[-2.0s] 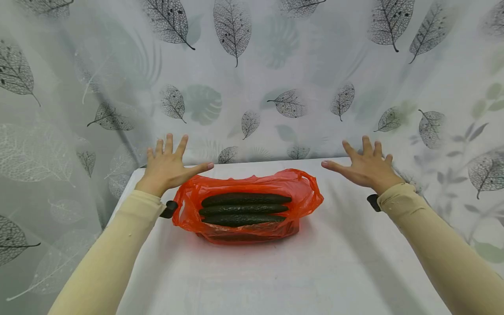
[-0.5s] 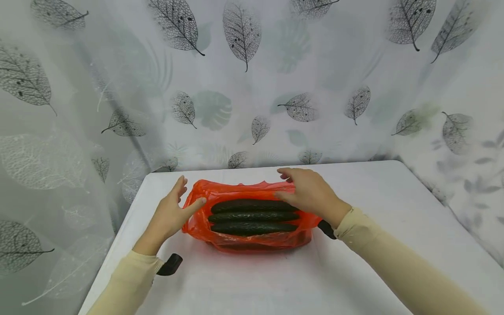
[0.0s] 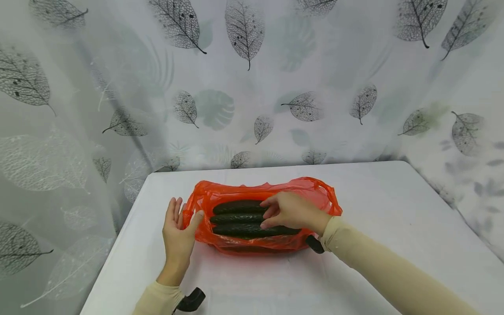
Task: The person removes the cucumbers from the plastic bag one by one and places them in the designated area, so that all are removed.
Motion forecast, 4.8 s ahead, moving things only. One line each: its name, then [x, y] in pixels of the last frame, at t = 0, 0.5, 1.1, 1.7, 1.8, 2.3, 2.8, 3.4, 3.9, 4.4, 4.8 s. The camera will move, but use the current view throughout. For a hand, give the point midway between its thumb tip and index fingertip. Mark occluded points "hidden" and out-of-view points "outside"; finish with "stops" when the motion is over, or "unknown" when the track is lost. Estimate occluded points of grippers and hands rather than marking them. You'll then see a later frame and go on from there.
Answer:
green cucumber: hidden [252, 240] [253, 243] [255, 249] [255, 249] [255, 247] [252, 235] [251, 200] [282, 167] [316, 124] [329, 122]
left hand: [189, 203] [203, 221] [204, 227] [207, 230] [207, 230] [205, 228] [203, 222] stops
right hand: [263, 217] [261, 233] [259, 242] [259, 249] [259, 250] [260, 246] [265, 237] [270, 214] [291, 180] [323, 150] [335, 143]

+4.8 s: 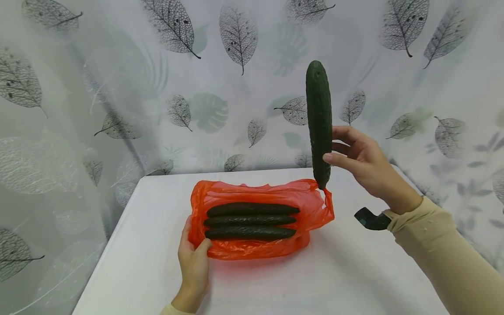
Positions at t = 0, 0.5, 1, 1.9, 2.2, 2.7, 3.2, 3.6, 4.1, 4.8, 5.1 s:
green cucumber: [320, 125] [330, 132] [340, 160] [362, 194] [365, 202] [362, 208] stops
left hand: [200, 226] [200, 227] [198, 226] [194, 226] [193, 225] [189, 225] [190, 225] [192, 226] [197, 227] [203, 226] [203, 226]
right hand: [326, 146] [337, 150] [348, 168] [368, 196] [369, 203] [368, 208] [368, 207] [355, 198] [325, 175] [268, 184] [253, 196]

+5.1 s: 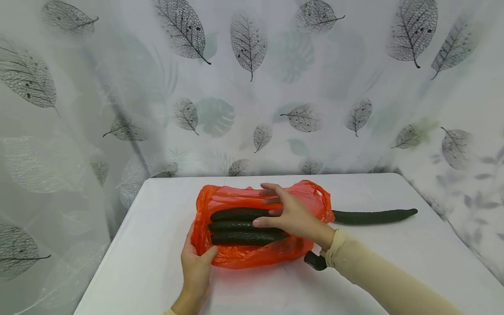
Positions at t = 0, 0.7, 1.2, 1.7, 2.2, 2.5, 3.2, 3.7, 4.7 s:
green cucumber: [254, 237] [254, 237] [254, 237] [254, 240] [255, 247] [255, 246] [251, 236] [263, 190] [327, 137]
right hand: [260, 201] [253, 229] [255, 237] [256, 242] [258, 248] [259, 248] [263, 240] [272, 206] [324, 155]

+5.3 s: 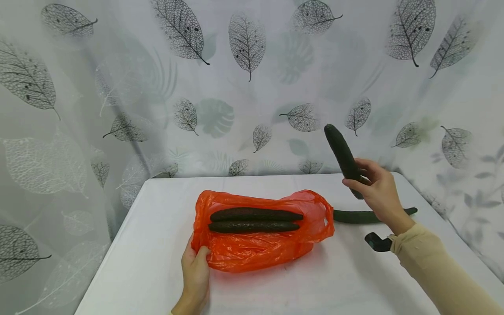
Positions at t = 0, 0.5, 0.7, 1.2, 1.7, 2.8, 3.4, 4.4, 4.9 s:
green cucumber: [346, 161] [358, 188] [364, 196] [373, 220] [376, 228] stops
right hand: [349, 171] [365, 194] [372, 202] [380, 223] [382, 229] [372, 212] [330, 191] [244, 210] [236, 231]

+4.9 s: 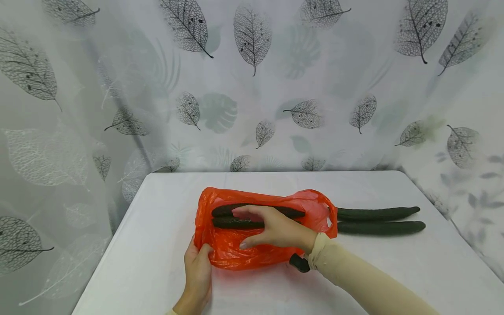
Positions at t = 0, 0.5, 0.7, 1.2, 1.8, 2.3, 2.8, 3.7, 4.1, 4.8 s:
green cucumber: [255, 224] [255, 224] [255, 224] [256, 222] [257, 226] [257, 228] [259, 227] [261, 223] [259, 209] [281, 162]
right hand: [238, 228] [245, 225] [249, 224] [256, 222] [258, 226] [260, 229] [263, 228] [274, 224] [274, 214] [290, 181]

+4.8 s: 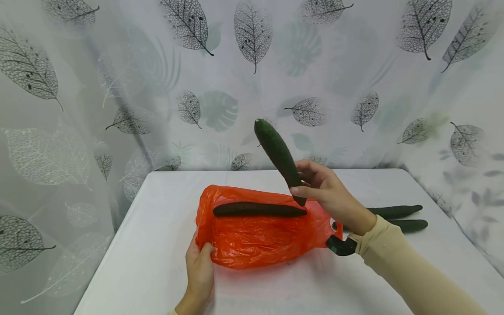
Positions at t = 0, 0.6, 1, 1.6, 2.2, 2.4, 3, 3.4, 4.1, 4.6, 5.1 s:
green cucumber: [282, 161] [316, 151] [341, 150] [372, 145] [390, 144] [399, 144] [420, 141] [399, 162] [381, 195] [380, 215] [383, 235]
right hand: [292, 179] [323, 170] [343, 169] [364, 168] [378, 167] [384, 167] [396, 165] [393, 182] [391, 206] [396, 221] [398, 237]

